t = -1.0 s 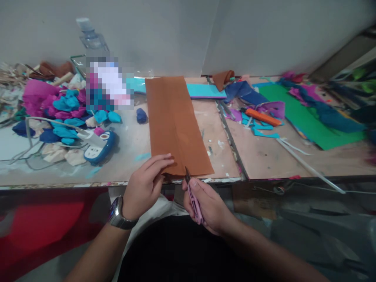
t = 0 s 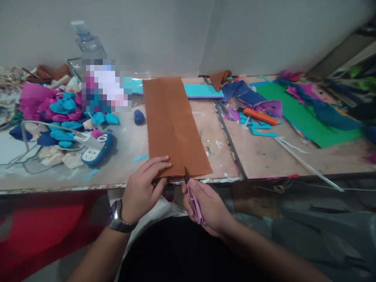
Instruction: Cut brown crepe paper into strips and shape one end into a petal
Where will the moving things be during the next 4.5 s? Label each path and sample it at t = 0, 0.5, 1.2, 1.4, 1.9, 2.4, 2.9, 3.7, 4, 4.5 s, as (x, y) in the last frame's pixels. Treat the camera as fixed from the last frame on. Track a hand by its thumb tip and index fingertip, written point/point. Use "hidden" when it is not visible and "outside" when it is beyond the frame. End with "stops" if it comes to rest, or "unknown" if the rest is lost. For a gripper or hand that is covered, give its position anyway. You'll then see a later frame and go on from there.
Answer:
left hand: (163, 176)/(172, 166) (165, 176)/(173, 167) (165, 179)/(175, 169) (165, 179)/(175, 168) (163, 186)/(176, 171) (166, 186)/(176, 172) (168, 186)/(176, 173) (169, 187)/(176, 174) (168, 188)/(175, 175) (171, 190)/(176, 176)
right hand: (190, 177)/(184, 192) (189, 181)/(180, 187) (192, 181)/(182, 188) stops

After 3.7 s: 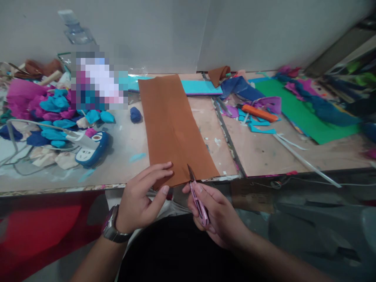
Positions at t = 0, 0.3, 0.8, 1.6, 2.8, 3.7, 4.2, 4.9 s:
brown crepe paper sheet: (172, 130) (172, 130) (172, 130) (174, 135) (175, 135) (176, 139) (178, 143) (178, 143)
left hand: (166, 187)/(174, 173) (166, 188)/(173, 174) (169, 190)/(174, 176) (169, 189)/(176, 183) (170, 192)/(177, 185) (169, 194)/(179, 190) (170, 200)/(181, 196) (170, 199)/(180, 195)
right hand: (192, 182)/(184, 193) (192, 181)/(184, 192) (193, 181)/(186, 191) (195, 179)/(197, 207) (194, 179)/(198, 212) (197, 178)/(196, 200) (195, 177)/(190, 187) (194, 179)/(193, 194)

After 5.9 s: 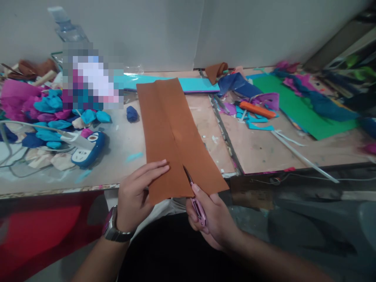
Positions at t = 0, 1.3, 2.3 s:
brown crepe paper sheet: (174, 139) (176, 148) (177, 159)
pink-handled snips: (196, 201) (189, 198) (193, 210)
left hand: (163, 183)/(171, 168) (170, 194)/(172, 172) (164, 205)/(157, 194)
right hand: (191, 182)/(192, 205) (187, 193)/(181, 202) (191, 203)/(184, 205)

